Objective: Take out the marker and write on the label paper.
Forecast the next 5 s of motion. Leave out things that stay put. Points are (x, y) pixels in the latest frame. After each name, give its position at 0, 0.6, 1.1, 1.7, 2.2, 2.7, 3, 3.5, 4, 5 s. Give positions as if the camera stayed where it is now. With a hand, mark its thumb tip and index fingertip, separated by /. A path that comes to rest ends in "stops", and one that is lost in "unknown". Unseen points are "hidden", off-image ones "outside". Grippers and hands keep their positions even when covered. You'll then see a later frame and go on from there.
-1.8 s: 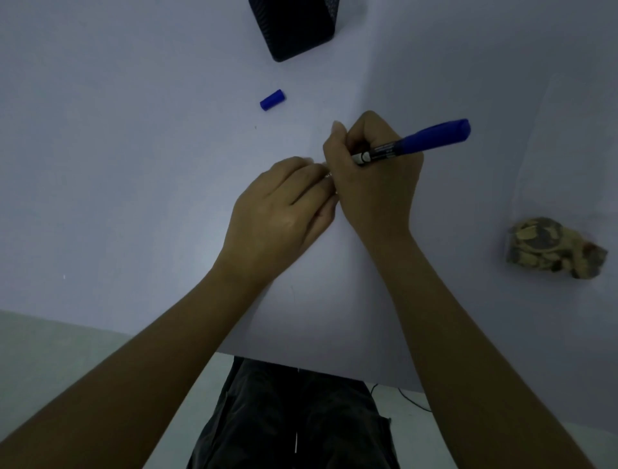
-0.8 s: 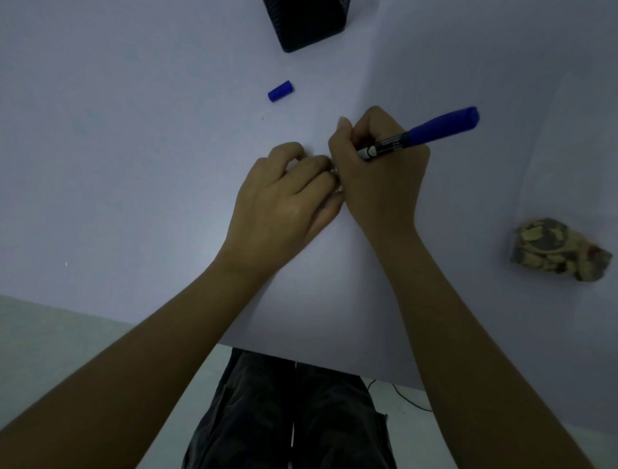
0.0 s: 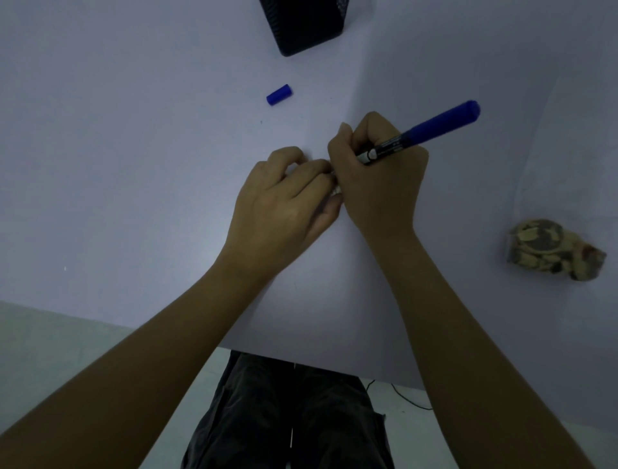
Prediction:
blue marker pen: (410, 138) (415, 140) (476, 134) outside outside hidden hidden hidden hidden outside
small blue marker cap: (279, 95) (279, 95) (279, 95) (288, 88) (319, 49) hidden hidden hidden hidden hidden
left hand: (337, 185)/(327, 175) (337, 187)/(327, 177) (331, 188)/(329, 172) (293, 110)/(295, 90) (298, 27)/(320, 14) unknown
right hand: (347, 125)/(351, 153) (353, 124)/(360, 150) (398, 118)/(415, 143) (538, 173)/(546, 222) (571, 94)/(515, 99) unknown

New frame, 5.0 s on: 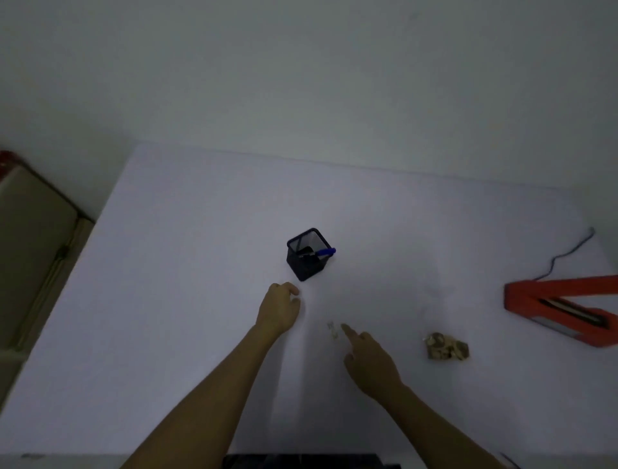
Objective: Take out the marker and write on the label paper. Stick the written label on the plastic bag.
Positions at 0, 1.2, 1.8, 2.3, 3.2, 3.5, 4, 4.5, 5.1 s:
small white written label: (333, 331) (336, 338) (340, 292) (306, 293) (325, 287) (322, 294) (325, 297) (334, 289) (313, 276)
white label backing paper: hidden hidden hidden hidden hidden hidden hidden (336, 286) (324, 340)
left hand: (294, 298)/(295, 292) (337, 326)/(335, 325) (328, 282)/(338, 284) (302, 291)/(303, 282) (324, 312)/(324, 292) (319, 318)/(319, 298) (321, 320)/(319, 305) (331, 299)/(327, 291) (305, 264)/(313, 268)
right hand: (347, 351)/(346, 320) (346, 377)/(343, 334) (349, 298)/(347, 295) (314, 290)/(306, 289) (332, 297)/(320, 290) (330, 306)/(318, 296) (330, 308)/(319, 302) (335, 297)/(325, 294) (334, 348)/(333, 349)

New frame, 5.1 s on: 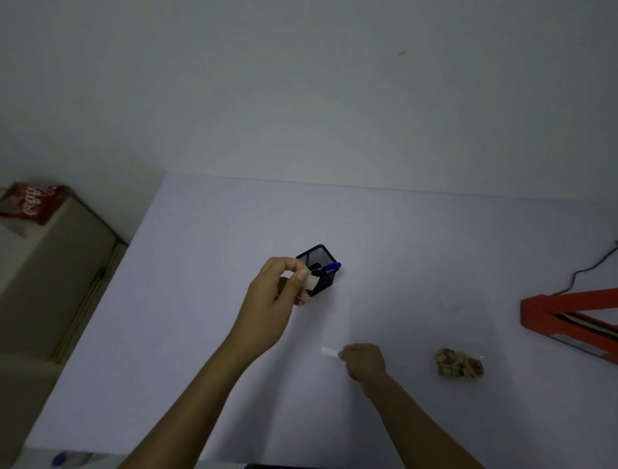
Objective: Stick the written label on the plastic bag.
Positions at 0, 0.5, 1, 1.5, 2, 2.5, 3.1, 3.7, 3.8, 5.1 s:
small white written label: (309, 281) (393, 289) (480, 316) (458, 326) (447, 326) stops
left hand: (301, 270)/(308, 273) (392, 275)/(399, 282) (479, 305)/(479, 312) (452, 319)/(452, 313) (444, 318)/(443, 309) (445, 318)/(442, 309) (442, 322)/(439, 308) (447, 321)/(439, 311) (444, 323)/(438, 312) (439, 323)/(439, 313)
right hand: (340, 359)/(339, 360) (388, 284)/(381, 300) (494, 306)/(489, 319) (469, 318)/(471, 327) (455, 324)/(460, 326) (454, 322)/(460, 326) (461, 321)/(470, 316) stops

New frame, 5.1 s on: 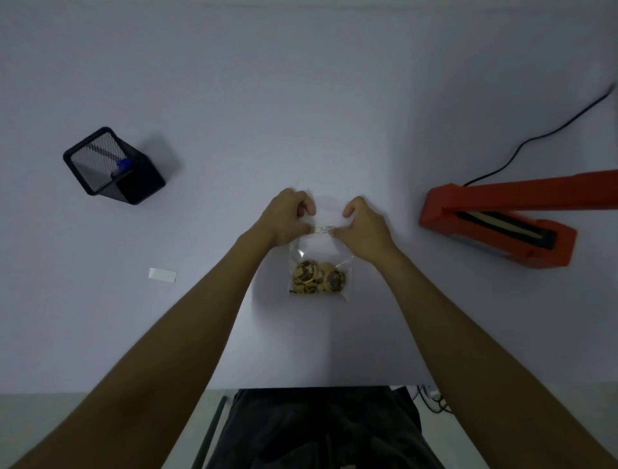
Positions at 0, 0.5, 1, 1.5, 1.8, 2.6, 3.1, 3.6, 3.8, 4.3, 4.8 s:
small white written label: (323, 230) (321, 228) (285, 118) (285, 108) stops
clear plastic bag of dried slices: (320, 263) (318, 262) (284, 146) (291, 138) stops
red heat sealer: (502, 222) (502, 222) (502, 222) (502, 222) (502, 222) (519, 227) (527, 229) (504, 181) (484, 140) (469, 77) (469, 80)
left hand: (309, 227)/(311, 214) (292, 256)/(291, 225) (258, 141)/(255, 121) (260, 119)/(254, 93) (302, 162)/(296, 140) (480, 232)/(459, 187) (494, 244)/(478, 197) (447, 213)/(443, 167) (416, 177)/(420, 126) (393, 121)/(404, 63) (397, 129)/(404, 73)
right hand: (329, 229)/(345, 216) (341, 261)/(352, 228) (305, 141)/(315, 113) (309, 129)/(325, 99) (330, 202)/(346, 168) (567, 282)/(570, 247) (559, 289)/(577, 243) (552, 232)/(563, 181) (532, 191)/(541, 138) (509, 131)/(514, 76) (489, 179)/(509, 130)

